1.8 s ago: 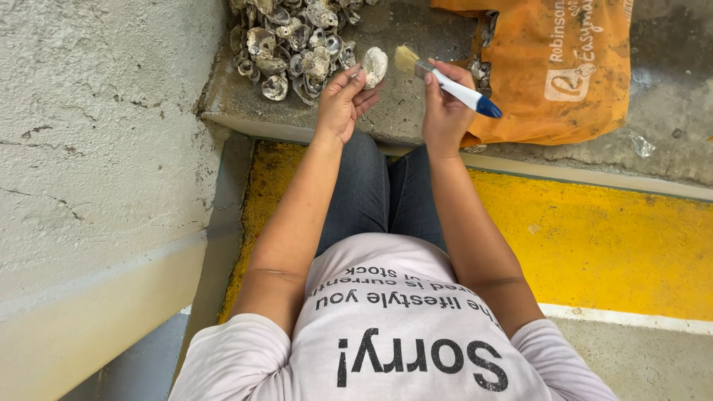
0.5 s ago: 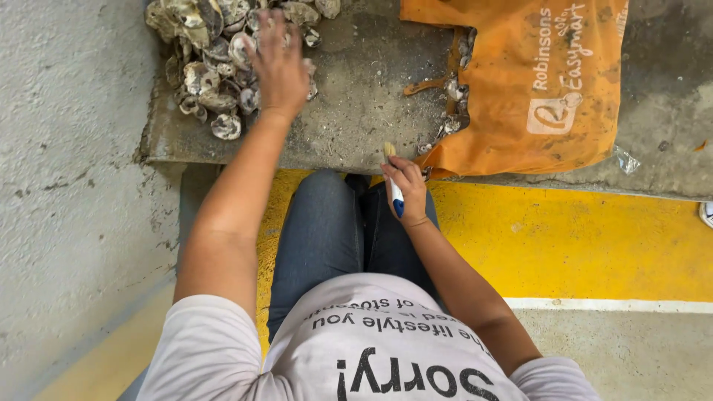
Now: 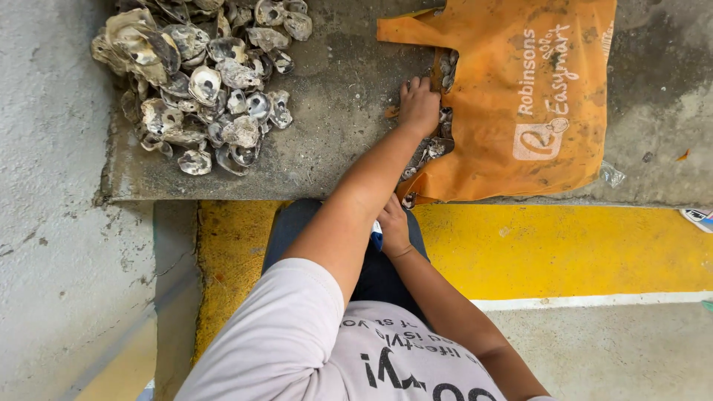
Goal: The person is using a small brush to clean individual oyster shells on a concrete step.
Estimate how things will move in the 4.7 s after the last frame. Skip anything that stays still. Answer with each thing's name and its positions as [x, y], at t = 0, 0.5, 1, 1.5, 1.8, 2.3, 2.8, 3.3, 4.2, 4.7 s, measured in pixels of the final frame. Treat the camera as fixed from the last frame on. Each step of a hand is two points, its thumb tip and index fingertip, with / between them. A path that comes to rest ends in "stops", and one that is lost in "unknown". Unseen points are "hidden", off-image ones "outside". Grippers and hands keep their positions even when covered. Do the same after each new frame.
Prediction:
small brush with white and blue handle: [377, 231] [376, 213] [458, 167] [429, 160] [428, 162] [423, 172] [431, 170] [422, 173] [434, 176] [436, 170]
oyster shell with dark spot and grey-brown back: hidden [419, 96] [395, 127] [388, 140] [384, 137] [374, 136] [376, 148] stops
left hand: [432, 107]/[434, 107] [402, 95]/[406, 101] [386, 132]/[383, 130] [381, 145]/[375, 144] [383, 148]/[378, 150] [376, 152]/[349, 118] [390, 160]/[368, 138] [391, 161]/[370, 142] [370, 152]/[365, 151] [369, 155]/[365, 154]
right hand: [368, 213]/[364, 201] [369, 204]/[366, 194] [444, 160]/[453, 147] [420, 153]/[426, 142] [411, 158]/[416, 148] [407, 168]/[411, 159] [412, 163]/[416, 154] [408, 165]/[413, 155] [415, 168]/[420, 159] [420, 162]/[425, 154]

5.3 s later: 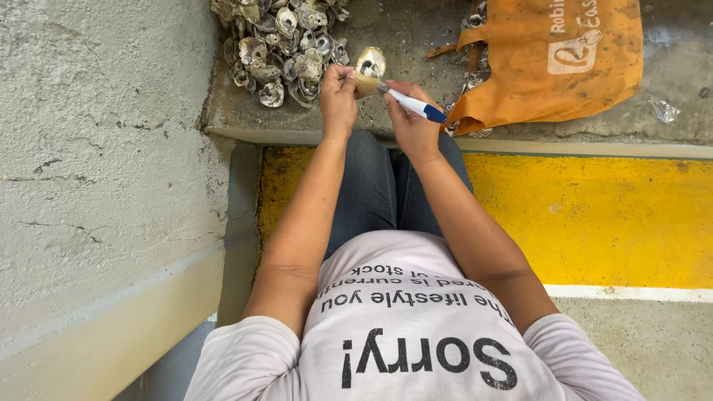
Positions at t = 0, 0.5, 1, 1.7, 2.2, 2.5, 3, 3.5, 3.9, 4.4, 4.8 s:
small brush with white and blue handle: [402, 99] [423, 91] [415, 85] [409, 96] [444, 79] [425, 90] [426, 91] [414, 95] [424, 90] [417, 88] [427, 86]
left hand: [352, 71]/[356, 73] [354, 71]/[354, 72] [358, 73]/[357, 74] [357, 73]/[357, 74] [352, 71]/[352, 72] [355, 73]/[355, 73] [355, 76]/[354, 75] [355, 80]/[360, 67] [367, 77]/[379, 73] [354, 72]/[359, 68] [358, 76]/[365, 68]
right hand: [387, 96]/[390, 86] [399, 88]/[402, 77] [398, 80]/[403, 68] [397, 91]/[401, 79] [420, 74]/[425, 63] [405, 87]/[410, 78] [406, 86]/[410, 76] [397, 92]/[401, 80] [405, 85]/[410, 74] [397, 86]/[401, 76] [402, 82]/[407, 71]

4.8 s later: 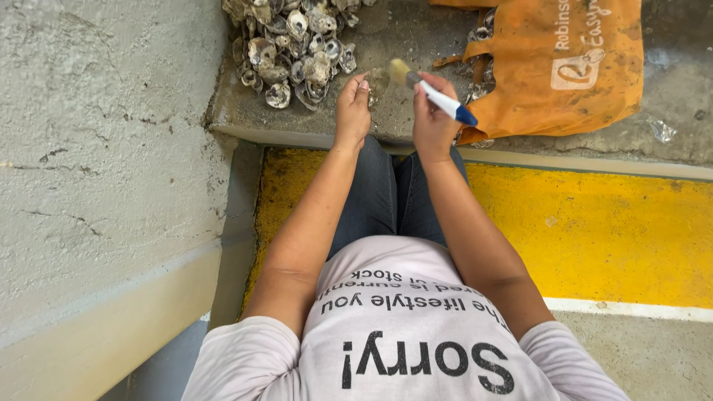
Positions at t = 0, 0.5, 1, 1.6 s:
small brush with white and blue handle: [435, 95] [411, 100] [430, 95] [432, 96]
left hand: [366, 82]/[373, 74] [366, 77]/[374, 70] [370, 87]/[363, 62] [356, 71]/[357, 71]

